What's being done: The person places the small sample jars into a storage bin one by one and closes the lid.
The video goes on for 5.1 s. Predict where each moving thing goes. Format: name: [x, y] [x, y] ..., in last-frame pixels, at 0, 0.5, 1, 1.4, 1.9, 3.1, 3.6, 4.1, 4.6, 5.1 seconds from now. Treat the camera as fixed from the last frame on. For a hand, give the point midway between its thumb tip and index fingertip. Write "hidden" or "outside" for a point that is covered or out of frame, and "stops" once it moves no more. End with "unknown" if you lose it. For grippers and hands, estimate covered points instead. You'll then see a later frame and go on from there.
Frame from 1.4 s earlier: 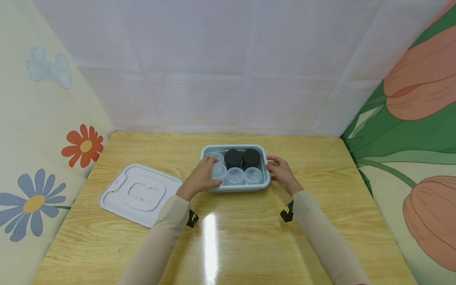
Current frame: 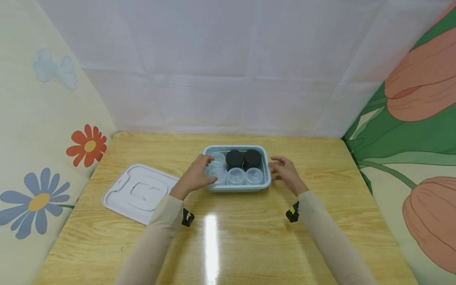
left hand: [208, 168] [191, 167] [168, 169] [152, 171] [132, 177] [103, 190] [100, 191] [98, 194] [95, 196] [88, 193]
right hand: [263, 161] [269, 160] [259, 166] [244, 173] [223, 186] [182, 197] [175, 192] [173, 190] [172, 193] [169, 192]

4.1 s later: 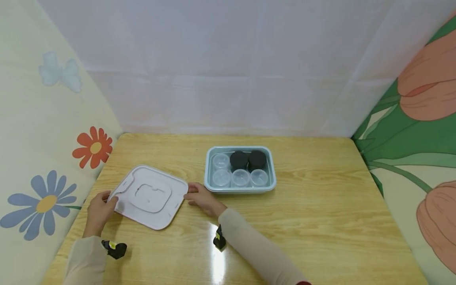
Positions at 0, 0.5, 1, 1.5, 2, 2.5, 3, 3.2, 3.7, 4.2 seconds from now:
white plastic bin lid: [149, 197] [148, 201] [143, 200] [143, 195] [150, 188] [168, 183] [185, 181] [191, 180] [209, 178] [222, 178]
left hand: [103, 195] [101, 198] [94, 195] [91, 188] [98, 177] [118, 172] [134, 171] [141, 171] [159, 169] [172, 169]
right hand: [177, 191] [176, 195] [173, 194] [176, 188] [186, 179] [204, 175] [221, 172] [228, 171] [245, 171] [258, 170]

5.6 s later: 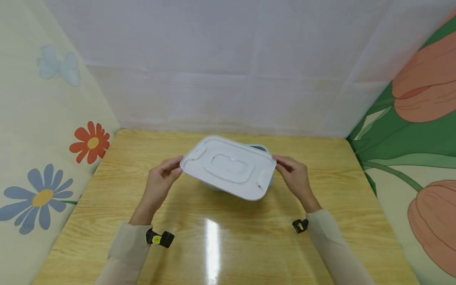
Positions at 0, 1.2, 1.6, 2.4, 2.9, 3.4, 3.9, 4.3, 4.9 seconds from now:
white plastic bin lid: [229, 167] [225, 150] [231, 147] [235, 145] [236, 154] [237, 161] [237, 164] stops
left hand: [175, 162] [171, 138] [177, 127] [187, 124] [193, 136] [197, 145] [197, 148] stops
right hand: [266, 161] [262, 164] [264, 165] [265, 167] [264, 171] [264, 175] [264, 179] stops

